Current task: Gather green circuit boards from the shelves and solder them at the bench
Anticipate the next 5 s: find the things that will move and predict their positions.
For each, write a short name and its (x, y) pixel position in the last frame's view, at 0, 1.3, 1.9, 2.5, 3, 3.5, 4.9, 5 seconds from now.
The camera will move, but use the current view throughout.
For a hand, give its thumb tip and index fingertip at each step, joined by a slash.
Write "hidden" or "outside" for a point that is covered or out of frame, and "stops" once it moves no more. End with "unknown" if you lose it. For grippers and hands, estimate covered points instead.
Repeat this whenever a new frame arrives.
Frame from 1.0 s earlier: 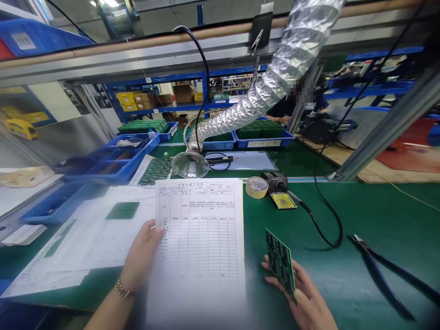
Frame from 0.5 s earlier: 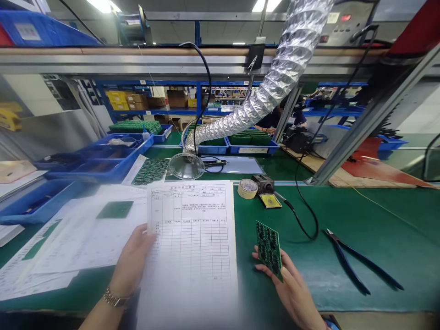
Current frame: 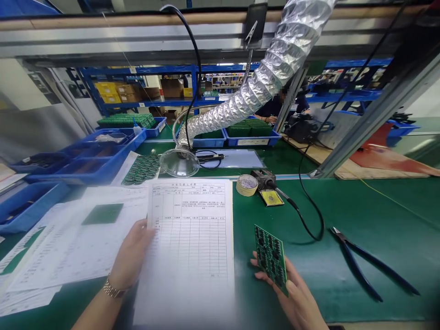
stapled printed work order sheets: (188, 246) (192, 236) (192, 236) (191, 240) (191, 229) stops
green circuit board: (271, 258) (223, 273) (222, 264) (236, 268) (220, 262) stops
black soldering iron: (284, 195) (284, 195) (284, 195) (284, 195) (284, 195) (299, 193) (268, 295) (268, 296)
thin solder wire: hidden hidden hidden hidden (153, 108) (178, 116) (180, 231) (181, 227)
left hand: (157, 228)/(156, 223) (207, 260)/(210, 244) (208, 267)/(209, 249) (167, 280)/(182, 261) (177, 157)/(171, 144) (191, 147)/(197, 153) (200, 270)/(208, 280) (205, 270)/(212, 280)
right hand: (290, 276)/(270, 251) (238, 296)/(238, 257) (243, 269)/(241, 247) (233, 239)/(227, 241) (253, 204)/(256, 198) (287, 183)/(286, 186) (254, 301)/(252, 282) (251, 308)/(251, 288)

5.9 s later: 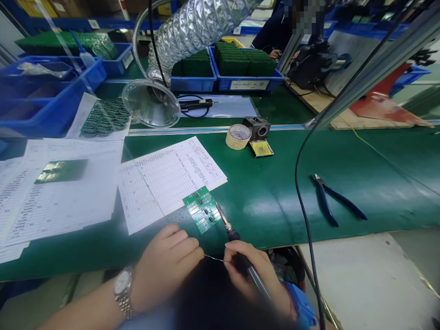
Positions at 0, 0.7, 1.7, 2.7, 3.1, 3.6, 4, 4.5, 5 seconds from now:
green circuit board: (203, 209) (203, 209) (203, 209) (203, 209) (201, 211) (207, 216) (211, 214) stops
black soldering iron: (241, 254) (251, 231) (259, 233) (263, 228) (217, 220) (248, 228) (243, 223) (255, 223) (244, 226)
thin solder wire: (150, 188) (129, 166) (147, 149) (137, 153) (129, 153) (130, 147) (128, 150) (135, 148) (141, 144)
left hand: (194, 252)/(202, 257) (177, 227)/(180, 230) (197, 214)/(198, 217) (190, 196)/(189, 199) (181, 199)/(181, 203) (186, 206)/(186, 210) (189, 223)/(188, 228) (182, 206)/(182, 209) (188, 192)/(188, 195)
right hand: (235, 264)/(227, 250) (240, 230)/(234, 219) (245, 228)/(239, 226) (256, 227)/(250, 214) (197, 236)/(208, 207) (236, 227)/(237, 214) (231, 220)/(233, 210) (238, 214)/(235, 202) (225, 217)/(219, 212)

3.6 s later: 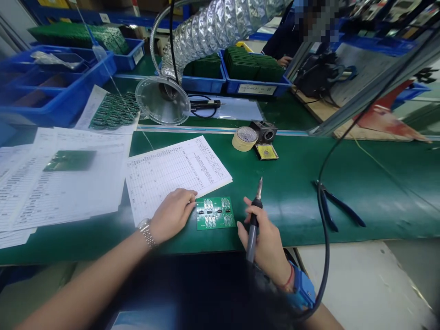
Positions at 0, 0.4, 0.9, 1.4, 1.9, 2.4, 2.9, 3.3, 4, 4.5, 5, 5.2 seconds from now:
black soldering iron: (254, 227) (250, 222) (262, 222) (250, 222) (241, 220) (245, 219) (247, 212) (245, 211) (259, 213) (269, 214) (266, 218) (265, 219)
thin solder wire: (148, 140) (145, 143) (152, 141) (157, 138) (159, 138) (156, 138) (139, 145) (143, 141) (141, 142) (148, 141) (146, 143) (146, 143)
left hand: (195, 202)/(194, 206) (197, 218)/(196, 224) (192, 202)/(191, 205) (197, 189)/(196, 192) (197, 188)/(196, 191) (194, 185)/(195, 187) (189, 180)/(189, 182) (191, 180)/(191, 183) (189, 180)/(190, 182) (193, 185)/(192, 187) (197, 188)/(196, 190) (196, 188)/(195, 190)
right hand: (242, 225)/(245, 213) (238, 218)/(241, 209) (246, 212)/(244, 201) (234, 214)/(229, 209) (226, 211)/(221, 207) (231, 212)/(225, 206) (235, 208)/(229, 203) (232, 206)/(226, 201) unknown

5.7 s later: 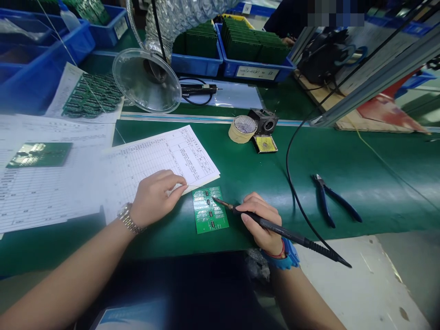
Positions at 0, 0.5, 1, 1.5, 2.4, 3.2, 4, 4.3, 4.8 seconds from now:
black soldering iron: (263, 223) (273, 228) (274, 227) (268, 229) (265, 235) (262, 235) (270, 234) (273, 241) (276, 253)
thin solder wire: (120, 136) (116, 139) (129, 133) (134, 131) (135, 132) (132, 134) (134, 135) (119, 142) (139, 148)
left hand: (185, 187)/(184, 188) (188, 206)/(188, 208) (196, 202)/(197, 204) (198, 201)/(199, 203) (200, 202)/(201, 203) (197, 203)/(199, 205) (189, 197)/(190, 200) (188, 203)/(191, 205) (199, 227)/(200, 231)
right hand: (244, 216)/(238, 212) (253, 222)/(246, 219) (258, 222)/(251, 219) (250, 223)/(244, 221) (248, 228)/(241, 226) (246, 229)/(239, 228) (254, 229)/(252, 223) (261, 236)/(256, 231) (264, 250)/(258, 247)

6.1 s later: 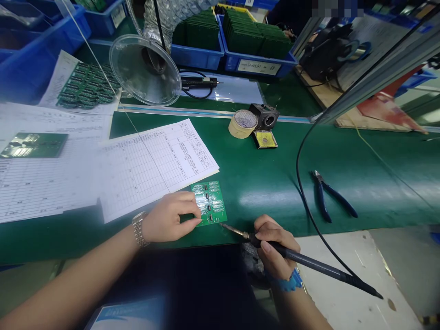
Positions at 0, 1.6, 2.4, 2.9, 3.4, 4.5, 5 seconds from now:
black soldering iron: (274, 247) (276, 237) (275, 233) (274, 232) (271, 225) (256, 215) (266, 203)
thin solder wire: (142, 140) (136, 140) (125, 142) (129, 138) (135, 135) (133, 134) (118, 134)
left hand: (199, 217)/(200, 223) (198, 217)/(199, 222) (193, 199)/(196, 202) (191, 196)/(193, 198) (194, 198)/(196, 200) (195, 196)/(197, 199) (187, 189)/(192, 188)
right hand: (263, 244)/(258, 241) (269, 233)/(262, 230) (266, 228)/(261, 225) (265, 228)/(261, 225) (257, 218)/(253, 217) (241, 210)/(237, 209) (256, 195)/(252, 195)

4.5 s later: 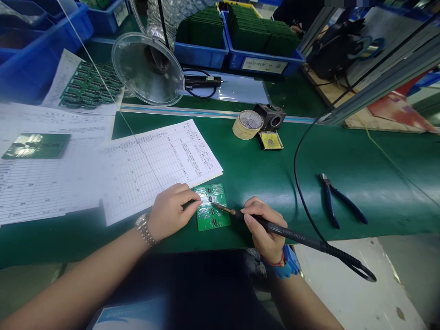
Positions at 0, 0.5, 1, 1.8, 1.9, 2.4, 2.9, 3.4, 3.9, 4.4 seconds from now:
stapled printed work order sheets: (162, 169) (162, 169) (162, 169) (164, 167) (163, 167) (168, 170) (170, 171) (159, 196) (160, 200) (161, 206)
green circuit board: (212, 207) (212, 207) (212, 207) (212, 211) (213, 209) (235, 208) (242, 221) (229, 220) (224, 220) (216, 218)
black soldering iron: (263, 223) (273, 211) (267, 153) (231, 209) (232, 207) (273, 216) (287, 238) (275, 235) (270, 234) (255, 231)
thin solder wire: (135, 139) (119, 138) (99, 129) hidden hidden hidden hidden hidden hidden hidden
left hand: (199, 200)/(200, 203) (190, 193)/(195, 192) (175, 179)/(175, 181) (137, 142)/(139, 133) (151, 140)/(147, 127) (151, 148)/(146, 135) (132, 161)/(140, 159) (88, 206)/(111, 185) (92, 205)/(112, 184) (93, 206)/(114, 188)
right hand: (246, 216)/(243, 216) (263, 201)/(259, 202) (255, 140)/(254, 133) (221, 238)/(218, 203) (222, 235)/(222, 205) (239, 234)/(261, 210) (247, 248)/(275, 231) (234, 247)/(258, 242) (229, 245)/(249, 238) (222, 244)/(234, 236)

